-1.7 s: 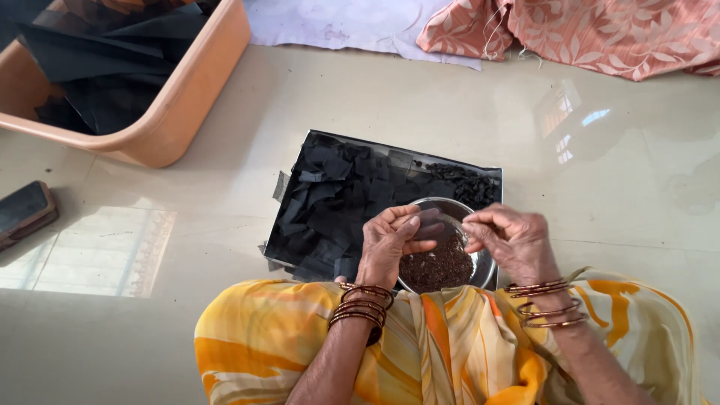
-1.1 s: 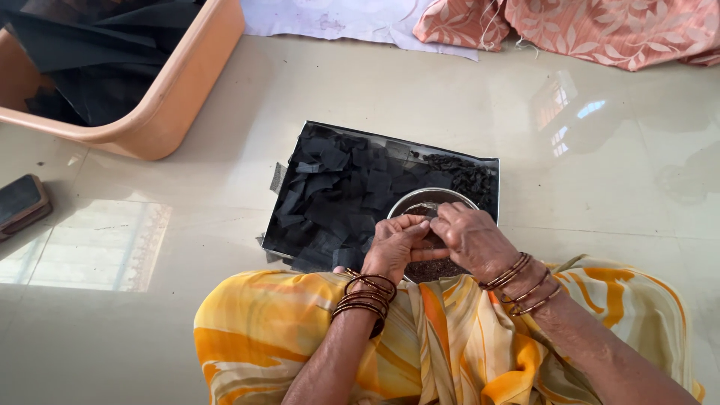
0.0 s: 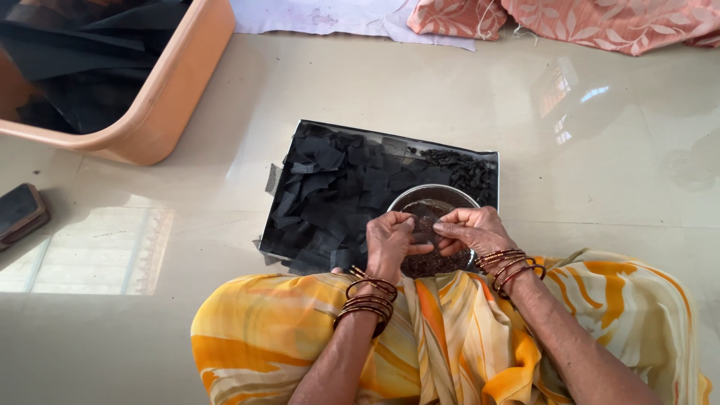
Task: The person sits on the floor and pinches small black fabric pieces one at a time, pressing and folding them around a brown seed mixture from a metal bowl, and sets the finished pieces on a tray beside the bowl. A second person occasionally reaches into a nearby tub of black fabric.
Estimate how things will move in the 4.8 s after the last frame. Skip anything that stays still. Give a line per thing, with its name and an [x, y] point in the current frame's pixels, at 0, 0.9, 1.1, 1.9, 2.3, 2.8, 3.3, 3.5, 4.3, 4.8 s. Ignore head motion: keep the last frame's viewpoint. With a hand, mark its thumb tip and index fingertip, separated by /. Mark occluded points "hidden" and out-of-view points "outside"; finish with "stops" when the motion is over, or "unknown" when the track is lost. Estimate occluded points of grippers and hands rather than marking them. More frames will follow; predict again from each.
small black fabric piece: [425, 230] [430, 235] [432, 233] [429, 239] [428, 238] [432, 236] [435, 243] [437, 246] [428, 244] [419, 244]
left hand: [412, 217]/[418, 221] [423, 224]/[421, 227] [420, 225]/[420, 228] [417, 234]/[419, 235] [417, 233]/[419, 231] [418, 233]/[424, 227] [434, 248]/[432, 236] [434, 243]/[433, 238] [419, 244]/[421, 239] [415, 239]/[411, 234]
right hand: [438, 225]/[439, 228] [439, 231]/[438, 230] [444, 227]/[440, 225] [443, 234]/[438, 236] [446, 239]/[437, 236] [446, 247]/[439, 236] [444, 236]/[440, 241] [441, 240]/[439, 245] [433, 247]/[424, 240] [433, 248]/[417, 238]

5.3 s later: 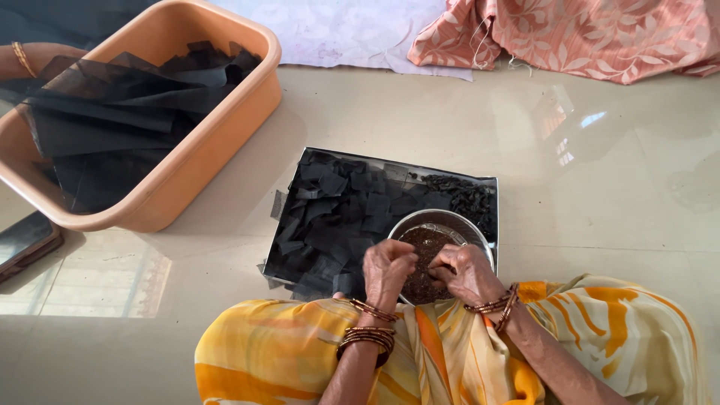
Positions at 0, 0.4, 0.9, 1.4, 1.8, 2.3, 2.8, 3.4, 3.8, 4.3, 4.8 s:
small black fabric piece: [433, 271] [442, 267] [444, 274] [458, 278] [453, 277] [462, 283] [454, 284] [462, 285] [454, 282] [474, 286] [461, 281]
left hand: [417, 257]/[416, 251] [437, 263]/[438, 262] [441, 270]/[440, 272] [458, 280]/[459, 274] [444, 270]/[445, 269] [455, 287]/[457, 277] [446, 285]/[445, 281] [456, 287]/[454, 286] [445, 281]/[443, 280] [461, 297]/[474, 276] [450, 282]/[449, 280]
right hand: [434, 270]/[434, 267] [445, 261]/[443, 258] [457, 288]/[438, 265] [462, 279]/[460, 275] [459, 286]/[451, 271] [463, 280]/[463, 284] [471, 306]/[461, 282] [470, 279]/[471, 289] [477, 299]/[457, 272] [475, 283]/[480, 291] [463, 300]/[453, 266]

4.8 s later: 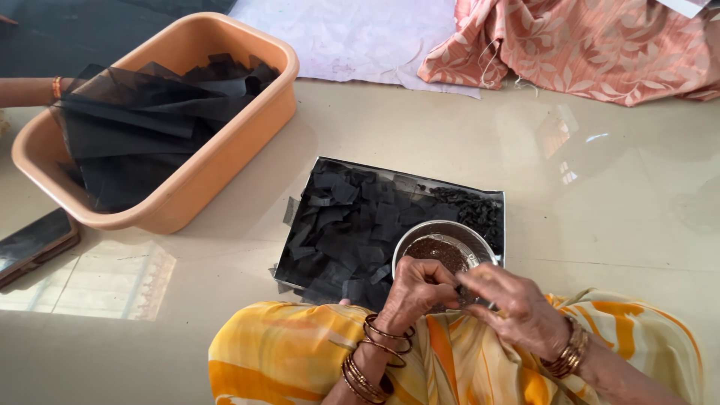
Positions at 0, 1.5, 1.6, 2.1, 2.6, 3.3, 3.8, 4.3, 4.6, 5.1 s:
small black fabric piece: [464, 292] [465, 302] [476, 298] [469, 306] [474, 313] [474, 302] [472, 311] [471, 297] [465, 301] [470, 319]
left hand: [452, 293]/[451, 291] [464, 317]/[468, 308] [463, 313]/[474, 301] [461, 314]/[463, 306] [466, 316]/[471, 307] [465, 306]/[466, 304] [463, 315]/[465, 310] [457, 303]/[461, 294] [461, 303]/[463, 306] [463, 325]/[468, 327]
right hand: [466, 311]/[455, 277] [471, 310]/[470, 308] [476, 305]/[477, 315] [475, 314]/[475, 310] [497, 332]/[484, 309] [483, 302]/[484, 310] [497, 327]/[480, 304] [477, 290]/[476, 300] [495, 323]/[469, 292] [505, 351]/[477, 323]

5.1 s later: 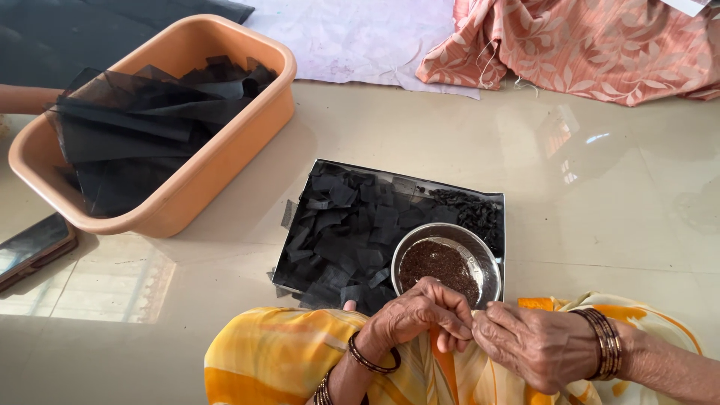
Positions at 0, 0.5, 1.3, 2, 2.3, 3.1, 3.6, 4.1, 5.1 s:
small black fabric piece: [471, 322] [477, 303] [476, 326] [471, 303] [471, 315] hidden hidden hidden hidden
left hand: [464, 328]/[469, 330] [459, 317]/[464, 310] [469, 331]/[473, 329] [465, 304]/[464, 300] [461, 309]/[461, 305] [370, 254]/[368, 253] [381, 266]/[381, 266] [359, 227]/[372, 233] [371, 225]/[373, 228]
right hand: [507, 354]/[478, 326] [478, 299]/[479, 309] [506, 352]/[481, 328] [472, 299]/[475, 310] [476, 327]/[483, 326] [437, 192]/[446, 204] [452, 206]/[455, 217] [455, 298]/[453, 291] [453, 290]/[448, 286]

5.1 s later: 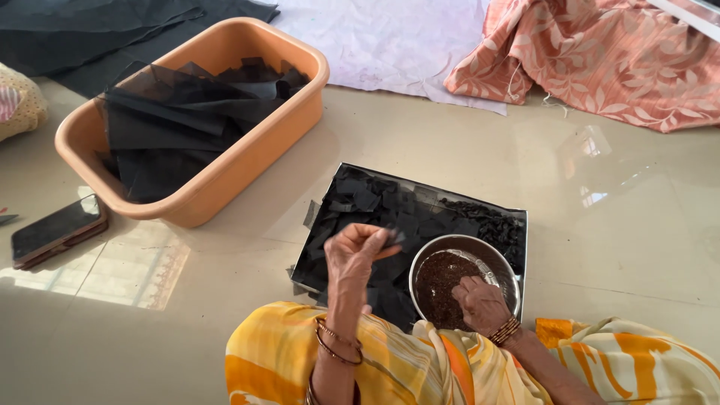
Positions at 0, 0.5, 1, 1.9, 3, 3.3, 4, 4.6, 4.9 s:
small black fabric piece: hidden hidden [400, 213] [445, 255] [461, 266] [458, 267] [453, 275] [448, 281] [454, 279]
left hand: [388, 230]/[390, 234] [399, 234]/[401, 223] [393, 227]/[382, 204] [428, 253]/[423, 243] [452, 279]/[451, 267] [446, 268]/[447, 254] [441, 273]/[443, 260] [450, 291]/[454, 275] [448, 287]/[450, 270]
right hand: [465, 301]/[460, 297] [457, 302]/[457, 292] [456, 319]/[462, 309] [456, 294]/[455, 289] [473, 250]/[468, 252] [459, 268]/[464, 270] [462, 303]/[462, 306] [466, 291]/[448, 275] [481, 273]/[481, 274]

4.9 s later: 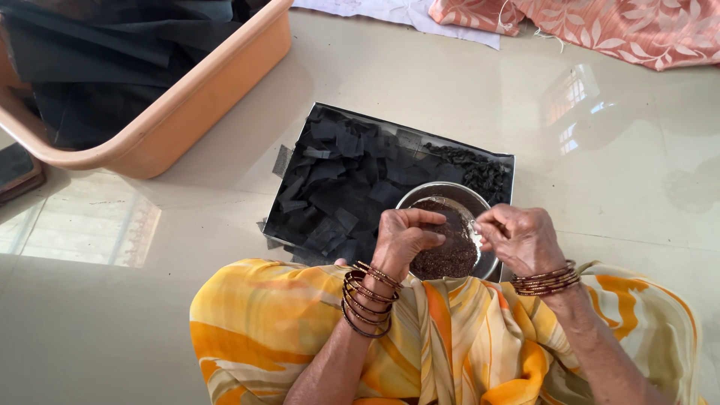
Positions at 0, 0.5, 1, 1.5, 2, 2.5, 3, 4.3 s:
left hand: [442, 239]/[445, 221] [443, 236]/[442, 217] [440, 224]/[438, 212] [442, 231]/[446, 227] [448, 235]/[450, 225] [450, 232]/[449, 232] [446, 247]/[448, 241] [437, 230]/[444, 228]
right hand: [477, 224]/[477, 225] [457, 234]/[455, 235] [471, 231]/[466, 233] [484, 238]/[472, 231] [479, 239]/[473, 227] [472, 240]/[469, 236] [462, 247]/[453, 238] [456, 233]/[453, 227]

